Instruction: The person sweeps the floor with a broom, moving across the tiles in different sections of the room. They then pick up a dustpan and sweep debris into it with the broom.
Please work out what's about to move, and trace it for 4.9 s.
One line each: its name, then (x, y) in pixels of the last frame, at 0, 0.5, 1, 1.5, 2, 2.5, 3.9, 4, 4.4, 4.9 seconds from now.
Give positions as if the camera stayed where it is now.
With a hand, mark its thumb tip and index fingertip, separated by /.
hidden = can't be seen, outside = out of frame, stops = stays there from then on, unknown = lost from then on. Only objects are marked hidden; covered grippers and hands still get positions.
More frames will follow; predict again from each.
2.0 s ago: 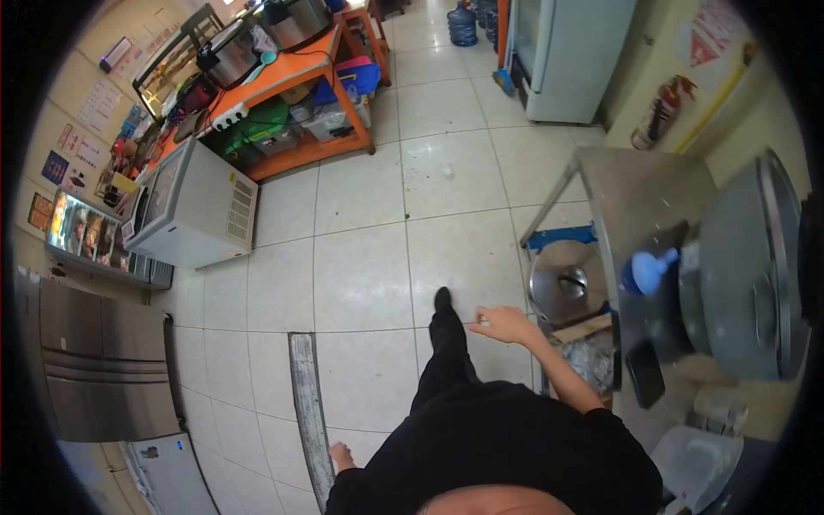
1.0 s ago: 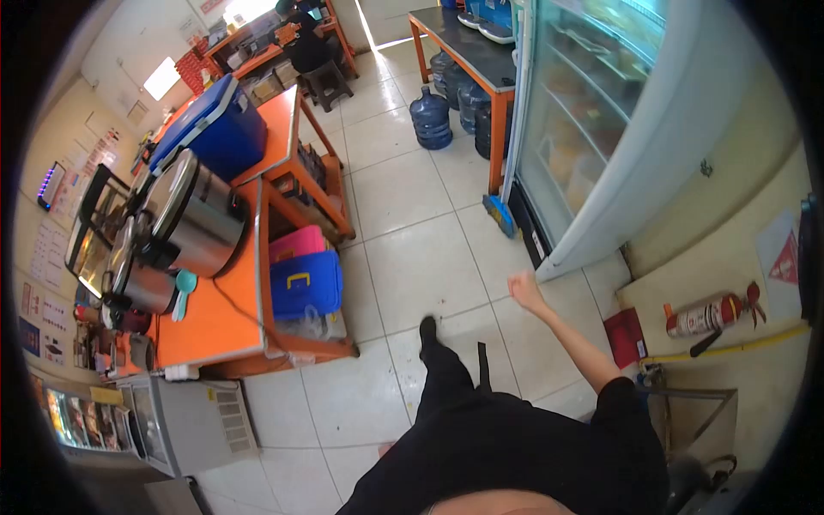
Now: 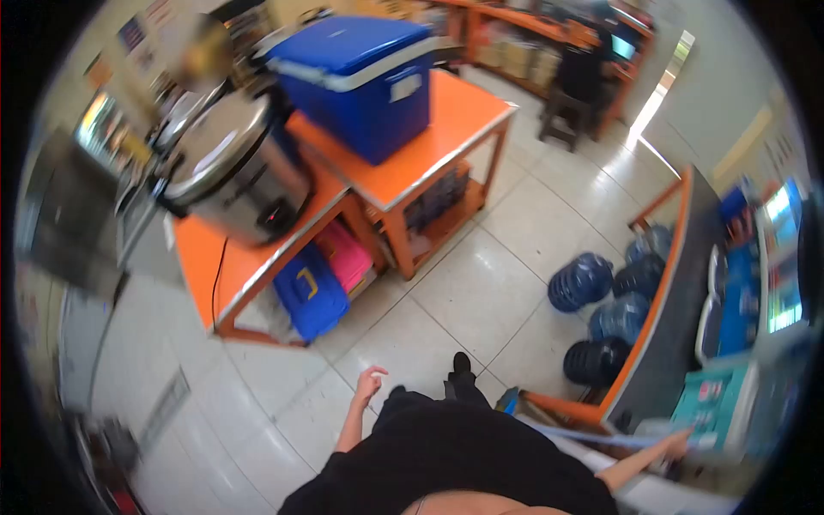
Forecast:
blue broom: (579, 438) (379, 446) (220, 481) (145, 462) (158, 511) outside outside outside outside (199, 510)
left hand: (378, 372)/(388, 365) (386, 430)/(380, 413) (260, 457)/(253, 451) (168, 446)/(173, 444) (171, 488)/(168, 486) (204, 510)/(202, 509) (190, 509)/(190, 508) (195, 513)/(195, 513) (210, 500)/(212, 503) (221, 498)/(223, 501)
right hand: (692, 424)/(692, 455) (354, 406)/(363, 413) (167, 511)/(166, 498) (89, 451)/(92, 450) (131, 507)/(132, 501) outside (134, 513)/(137, 513) (140, 514)/(144, 514) outside outside

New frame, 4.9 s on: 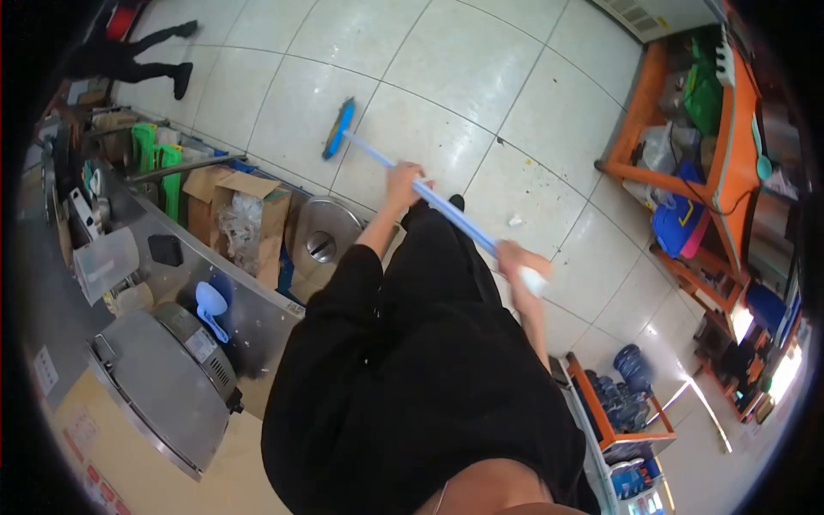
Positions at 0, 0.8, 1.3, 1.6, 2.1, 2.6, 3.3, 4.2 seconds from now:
blue broom: (384, 160) (380, 154) (543, 192) (401, 24) outside outside outside hidden
left hand: (440, 181)/(427, 180) (424, 176)/(418, 173) (571, 257)/(556, 248) (449, 76)/(437, 77) (473, 14)/(459, 19) outside outside unknown
right hand: (503, 260)/(507, 269) (479, 266)/(490, 273) (648, 419)/(648, 420) (548, 129)/(551, 134) outside outside outside unknown

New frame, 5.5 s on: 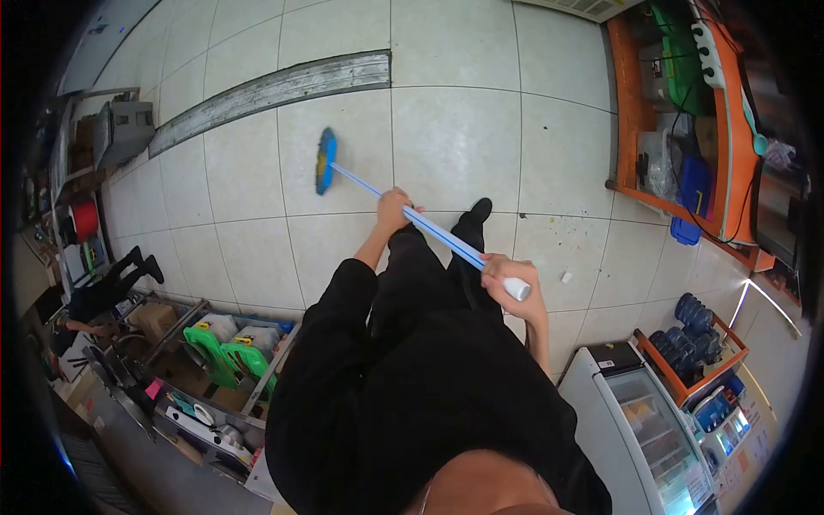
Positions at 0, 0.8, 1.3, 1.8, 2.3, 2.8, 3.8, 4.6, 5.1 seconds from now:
blue broom: (373, 191) (514, 22) (642, 100) (620, 96) (678, 279) (684, 145) (693, 255) (655, 312) (679, 350)
left hand: (432, 205)/(417, 209) (527, 86)/(509, 79) (633, 175)/(615, 163) (587, 144)/(581, 132) (635, 308)/(628, 288) (638, 156)/(640, 146) (658, 270)/(653, 258) (635, 305)/(627, 303) (672, 348)/(663, 344)
right hand: (493, 282)/(501, 288) (619, 144)/(625, 151) (747, 186)/(748, 216) (661, 204)/(664, 218) (680, 400)/(673, 410) (693, 236)/(694, 240) (702, 338)/(702, 342) (682, 371)/(682, 373) (700, 422)/(700, 423)

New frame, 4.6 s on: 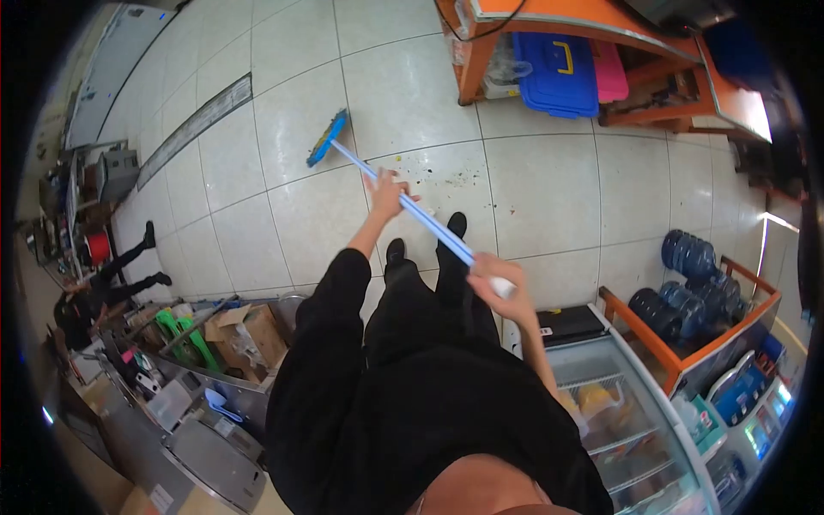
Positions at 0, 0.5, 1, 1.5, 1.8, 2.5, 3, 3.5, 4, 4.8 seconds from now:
blue broom: (367, 170) (433, 221) (255, 242) (276, 260) (233, 227) (257, 253) (247, 262) (254, 287) (366, 295) (398, 307)
left hand: (426, 197)/(410, 197) (508, 249)/(489, 247) (315, 234)/(309, 237) (360, 270)/(355, 268) (295, 218)/(290, 218) (326, 259)/(328, 254) (311, 247)/(308, 252) (318, 270)/(315, 278) (435, 271)/(424, 282) (460, 294)/(450, 296)
right hand: (480, 275)/(492, 282) (505, 427)/(527, 432) (313, 289)/(317, 290) (256, 414)/(285, 421) (282, 287)/(292, 286) (270, 417)/(302, 415) (244, 317)/(253, 324) (288, 355)/(308, 354) (427, 396)/(455, 396) (477, 413)/(491, 415)

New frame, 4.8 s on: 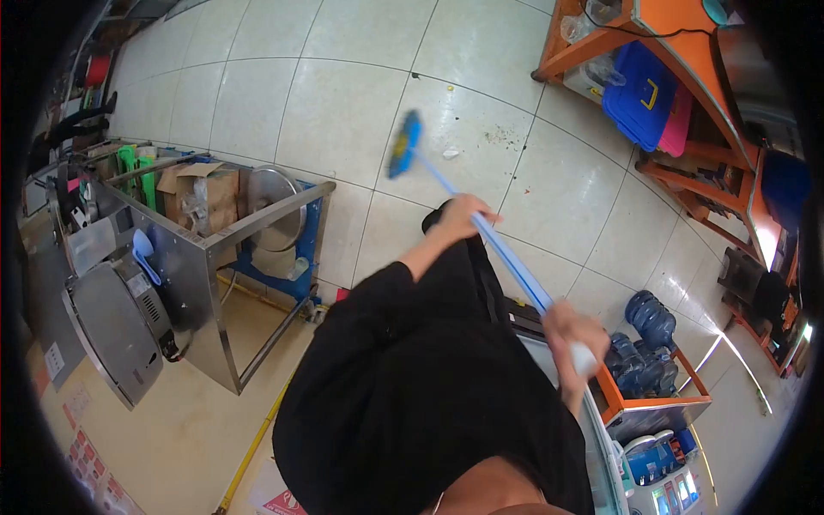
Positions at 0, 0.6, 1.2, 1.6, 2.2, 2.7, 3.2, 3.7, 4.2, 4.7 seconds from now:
blue broom: (452, 191) (355, 162) (491, 210) (459, 102) (607, 246) (633, 289) (598, 288) (574, 293) (380, 302) (434, 316)
left hand: (497, 219)/(483, 218) (410, 178)/(401, 176) (533, 280)/(519, 272) (483, 138)/(473, 129) (596, 283)/(590, 277) (612, 301)/(607, 298) (595, 297)/(586, 295) (586, 299)/(573, 300) (424, 277)/(417, 281) (496, 291)/(483, 296)
right hand: (553, 333)/(557, 343) (462, 250)/(470, 260) (565, 476)/(571, 471) (520, 235)/(522, 242) (655, 425)/(648, 426) (674, 394)/(675, 396) (664, 388)/(657, 389) (648, 417)/(650, 418) (503, 351)/(508, 350) (547, 418)/(563, 415)

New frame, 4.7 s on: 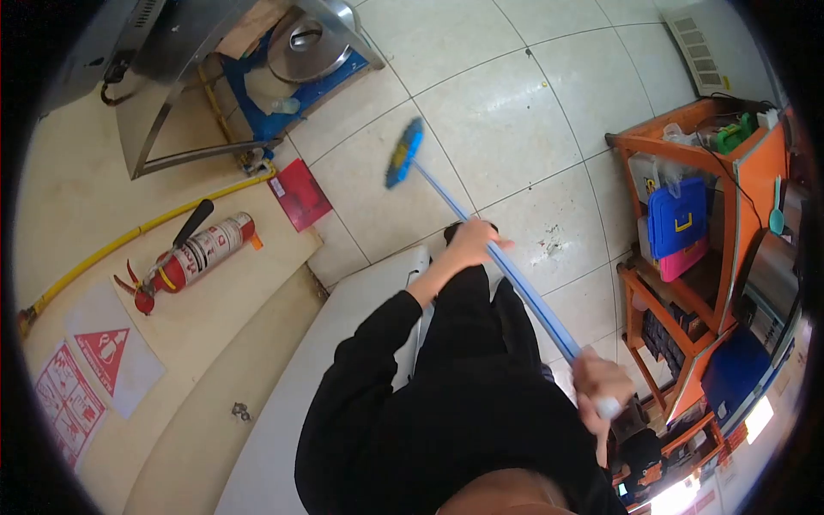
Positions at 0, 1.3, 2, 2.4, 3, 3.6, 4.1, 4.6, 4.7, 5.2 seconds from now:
blue broom: (458, 212) (436, 217) (487, 266) (585, 344) (560, 305) (443, 281) (577, 340) (582, 348) (603, 383) (617, 368)
left hand: (509, 245)/(487, 243) (477, 230)/(465, 227) (501, 263)/(494, 257) (589, 361)/(578, 349) (562, 320)/(552, 311) (470, 267)/(455, 271) (577, 348)/(563, 346) (550, 327)/(546, 323) (570, 364)/(563, 360) (581, 337)/(586, 331)
right hand: (579, 394)/(588, 399) (539, 349)/(545, 358) (548, 388)/(551, 390) (608, 493)/(611, 489) (600, 444)/(600, 448) (544, 382)/(550, 385) (595, 491)/(602, 491) (589, 441)/(588, 446) (596, 467)/(595, 470) (601, 447)/(598, 447)

